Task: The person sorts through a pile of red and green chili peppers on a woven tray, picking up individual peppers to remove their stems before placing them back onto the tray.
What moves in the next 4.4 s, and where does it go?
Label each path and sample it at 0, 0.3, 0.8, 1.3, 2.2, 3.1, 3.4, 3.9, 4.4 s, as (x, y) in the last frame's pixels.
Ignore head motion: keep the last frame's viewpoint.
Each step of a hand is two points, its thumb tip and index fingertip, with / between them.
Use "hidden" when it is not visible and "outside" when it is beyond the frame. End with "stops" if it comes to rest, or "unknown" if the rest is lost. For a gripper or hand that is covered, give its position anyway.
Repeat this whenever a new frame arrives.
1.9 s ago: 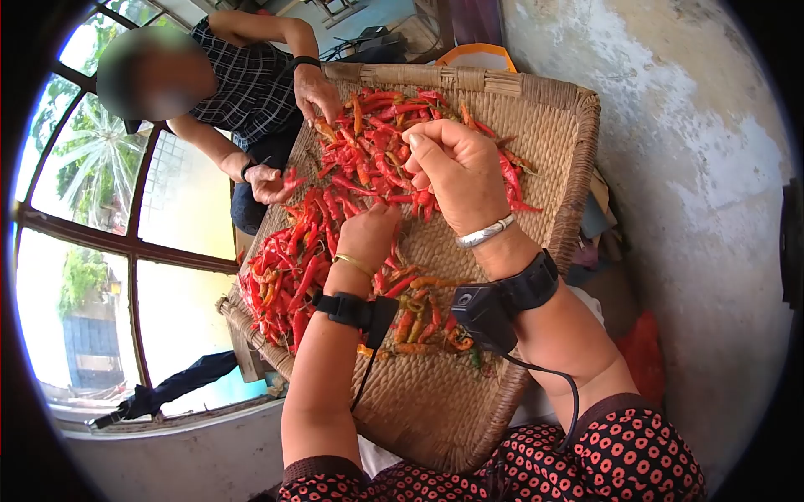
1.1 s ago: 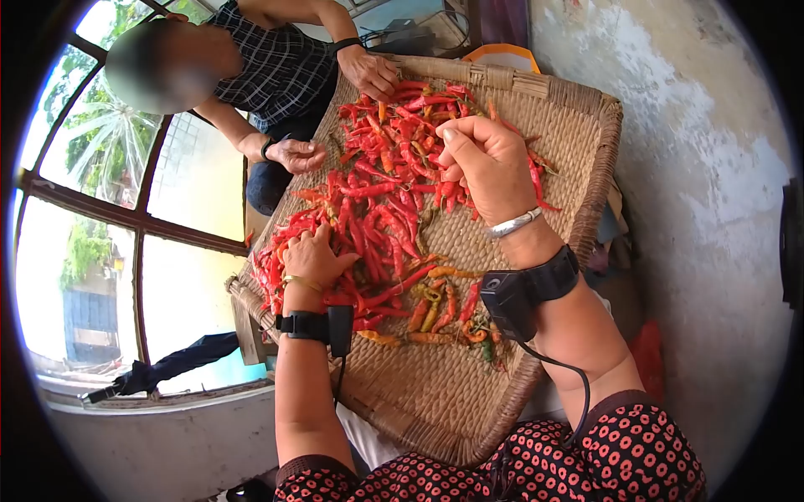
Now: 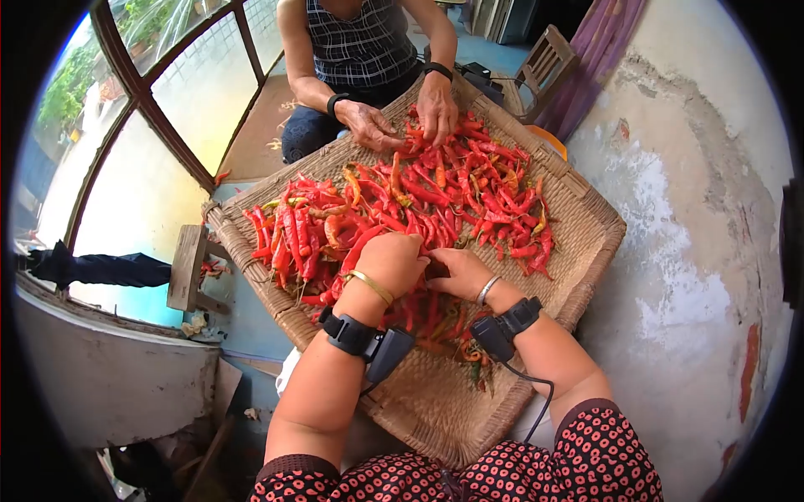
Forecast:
left hand: (423, 259)/(412, 252) (423, 277)/(415, 258) (414, 280)/(413, 262) (410, 284)/(408, 280) (408, 288)/(407, 284) (404, 284)/(399, 281) (404, 288)/(399, 282) stops
right hand: (427, 282)/(433, 263) (438, 272)/(433, 263) (494, 167)/(499, 149) (426, 248)/(427, 238) (429, 243)/(435, 232) (448, 266)/(461, 261) (468, 234)/(476, 234) (426, 259)/(436, 254) (512, 233)/(519, 221)

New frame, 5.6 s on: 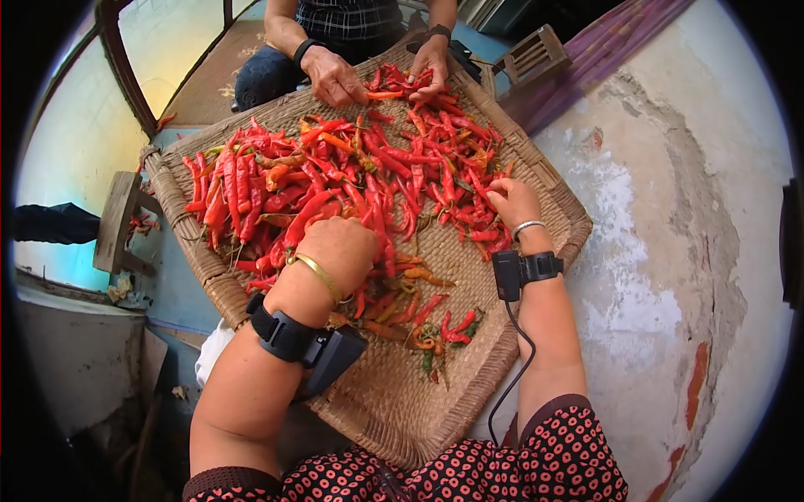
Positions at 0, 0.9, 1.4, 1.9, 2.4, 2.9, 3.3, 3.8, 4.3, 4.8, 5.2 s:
left hand: (362, 265)/(354, 250) (365, 265)/(357, 252) (367, 264)/(358, 254) (366, 266)/(358, 255) (365, 265)/(357, 251) (365, 263)/(358, 253) (367, 264)/(357, 250) (369, 265)/(359, 251) (308, 122)/(315, 114) (312, 128)/(332, 127) (323, 136)/(340, 135)
right hand: (488, 194)/(492, 187) (473, 183)/(479, 174) (504, 207)/(513, 200) (502, 212)/(509, 215) (497, 145)/(497, 140) (490, 215)/(495, 207) (496, 207)/(502, 206) (477, 172)/(480, 165) (482, 232)/(489, 219) (491, 233)/(499, 232) (501, 179)/(503, 177)

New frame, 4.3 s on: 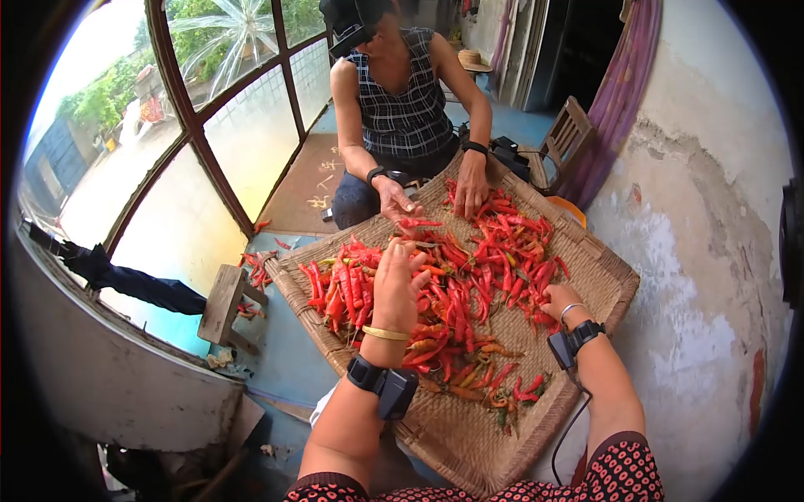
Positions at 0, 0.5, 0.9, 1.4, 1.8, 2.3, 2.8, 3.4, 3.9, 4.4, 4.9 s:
left hand: (401, 249)/(404, 239) (404, 251)/(416, 247) (412, 256)/(423, 253) (427, 263)/(438, 259) (429, 263)/(440, 262) (429, 263)/(441, 261) (464, 310)/(461, 300) (455, 335)/(450, 319) stops
right hand: (542, 308)/(548, 296) (550, 308)/(557, 305) (546, 263)/(548, 260) (533, 306)/(537, 294) (540, 307)/(542, 304) (526, 242)/(526, 233) (552, 306)/(560, 298) (552, 290)/(554, 288) (524, 284)/(533, 281) (529, 290)/(535, 290) (505, 288)/(520, 292)

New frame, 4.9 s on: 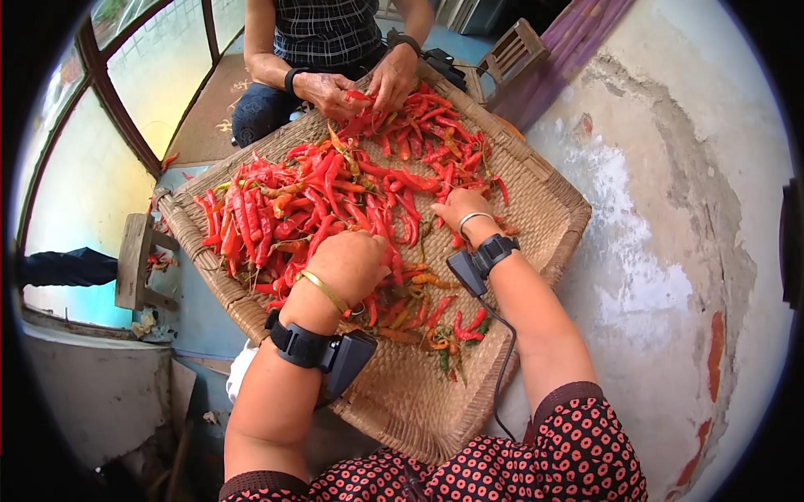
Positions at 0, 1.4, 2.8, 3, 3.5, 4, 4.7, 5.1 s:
right hand: (437, 208)/(455, 213) (473, 201)/(476, 200) (475, 207)/(474, 194) (485, 215)/(484, 209) (451, 170)/(460, 175) (460, 213)/(454, 197) (481, 178)/(482, 180) (481, 169)/(480, 149)

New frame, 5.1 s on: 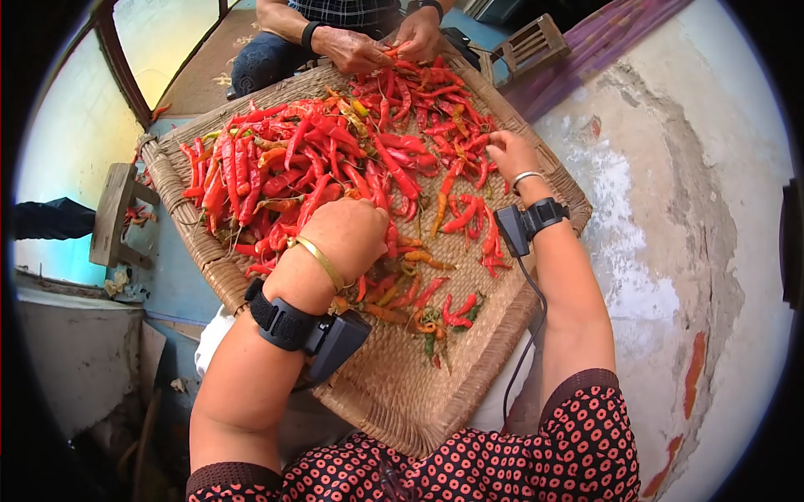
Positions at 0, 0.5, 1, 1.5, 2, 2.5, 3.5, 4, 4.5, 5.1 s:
stubby orange-red chili pepper: hidden hidden hidden hidden hidden hidden hidden hidden (455, 165) (530, 236)
right hand: (490, 151)/(491, 131) (500, 189)/(501, 181) (486, 148)/(485, 147) (497, 177)/(501, 183) (483, 205)/(475, 184) (487, 205)/(485, 193) (487, 225)/(496, 224) (508, 153)/(501, 153) (482, 176)/(466, 173) (503, 181)/(489, 179)

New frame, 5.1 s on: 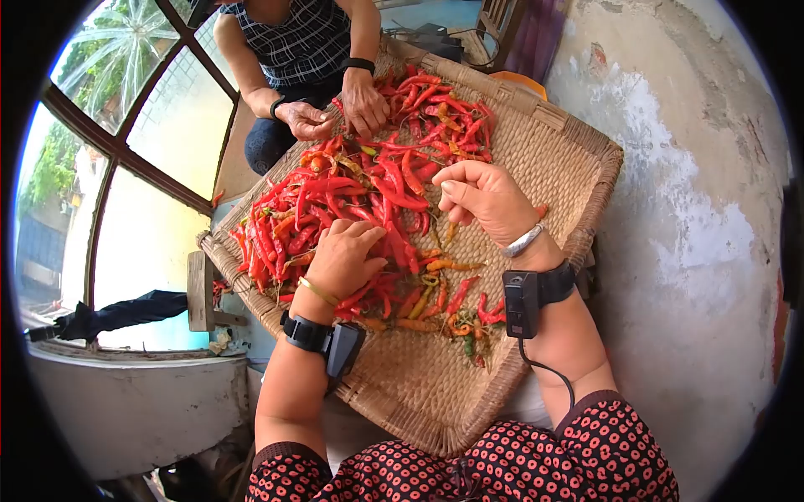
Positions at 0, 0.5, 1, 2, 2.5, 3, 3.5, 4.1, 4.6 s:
left hand: (379, 263)/(381, 230) (400, 229)/(400, 200) (401, 242)/(393, 224) (396, 252)/(400, 235) (381, 209)/(379, 209) (399, 207)/(400, 189) (403, 224)/(400, 215) (406, 261)/(402, 248) (390, 184)/(383, 175)
right hand: (446, 181)/(437, 183) (451, 180)/(439, 182) (451, 181)/(441, 183) (444, 189)/(436, 188) (438, 187)/(432, 189) (435, 191)/(429, 192) stops

